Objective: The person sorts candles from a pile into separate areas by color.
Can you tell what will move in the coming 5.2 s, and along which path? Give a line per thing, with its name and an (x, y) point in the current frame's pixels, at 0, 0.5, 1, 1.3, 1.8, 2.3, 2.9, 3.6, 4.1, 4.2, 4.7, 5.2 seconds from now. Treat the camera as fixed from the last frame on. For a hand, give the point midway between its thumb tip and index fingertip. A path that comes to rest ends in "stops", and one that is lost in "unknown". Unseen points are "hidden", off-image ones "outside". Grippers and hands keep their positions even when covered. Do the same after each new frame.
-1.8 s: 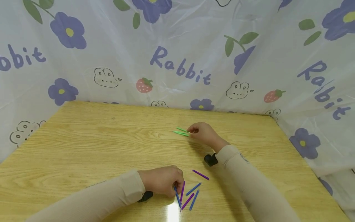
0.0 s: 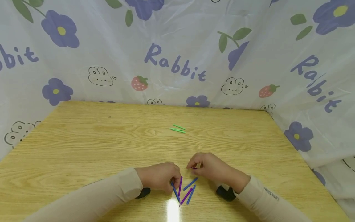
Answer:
blue candle: (176, 192) (176, 192) (176, 192) (176, 192) (177, 191) (176, 184) (168, 173) (155, 159) (149, 151) (148, 150) (143, 144) (140, 139)
left hand: (167, 188) (167, 187) (167, 187) (168, 187) (168, 187) (166, 181) (159, 171) (148, 158) (141, 151) (140, 150) (135, 145) (133, 143)
right hand: (185, 170) (186, 177) (187, 180) stops

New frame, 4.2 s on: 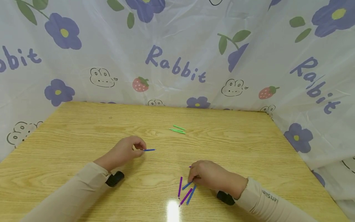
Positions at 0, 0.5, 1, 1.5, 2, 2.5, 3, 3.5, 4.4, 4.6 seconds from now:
blue candle: (148, 150) (144, 144) (140, 140) (138, 138) (138, 137) (139, 138) (138, 141) stops
left hand: (141, 151) (136, 146) (134, 143) (132, 142) (132, 141) (132, 142) (131, 144) (130, 145) stops

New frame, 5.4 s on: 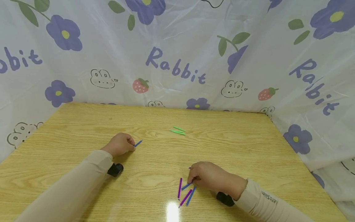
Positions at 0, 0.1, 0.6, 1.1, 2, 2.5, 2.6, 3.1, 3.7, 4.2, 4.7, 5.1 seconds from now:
blue candle: (188, 186) (188, 185) (188, 185) (188, 185) (188, 185) (188, 179) (188, 177) (184, 169) (178, 160) (169, 152) (163, 146) (158, 143)
right hand: (186, 181) (186, 181) (186, 181) (185, 181) (186, 181) (186, 175) (186, 174) (183, 168) (177, 159) (169, 152) (163, 147) (158, 144)

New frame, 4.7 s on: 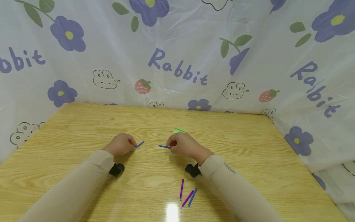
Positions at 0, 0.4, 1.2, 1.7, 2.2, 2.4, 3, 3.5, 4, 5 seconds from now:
blue candle: (165, 147) (160, 143) (154, 140) (151, 142) stops
right hand: (165, 147) (160, 144) (154, 142) (150, 143) (150, 143) (149, 144) (149, 144) (149, 144) (150, 144) (157, 137)

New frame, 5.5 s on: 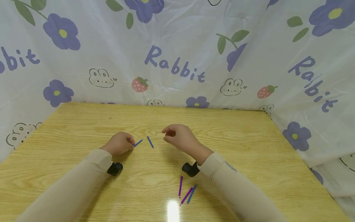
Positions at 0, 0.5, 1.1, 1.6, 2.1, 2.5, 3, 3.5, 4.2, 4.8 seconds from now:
blue candle: (192, 194) (192, 194) (192, 194) (192, 194) (192, 194) (192, 194) (193, 195) (193, 194) (193, 196) (190, 186)
right hand: (158, 136) (167, 145) (175, 158) (181, 170) (186, 182) (187, 189) (189, 190) (189, 190) (191, 192) (189, 184)

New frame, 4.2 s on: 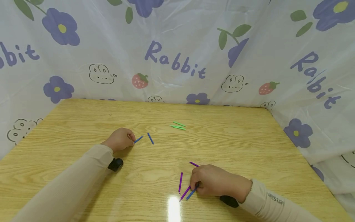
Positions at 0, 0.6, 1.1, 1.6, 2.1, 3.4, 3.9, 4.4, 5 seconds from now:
blue candle: (192, 192) (189, 182) (183, 167) (175, 154) (165, 142) (152, 131) (147, 134) (145, 135) (143, 139)
right hand: (191, 188) (189, 181) (183, 167) (175, 157) (165, 146) (150, 135) (145, 138) (143, 140) (142, 142)

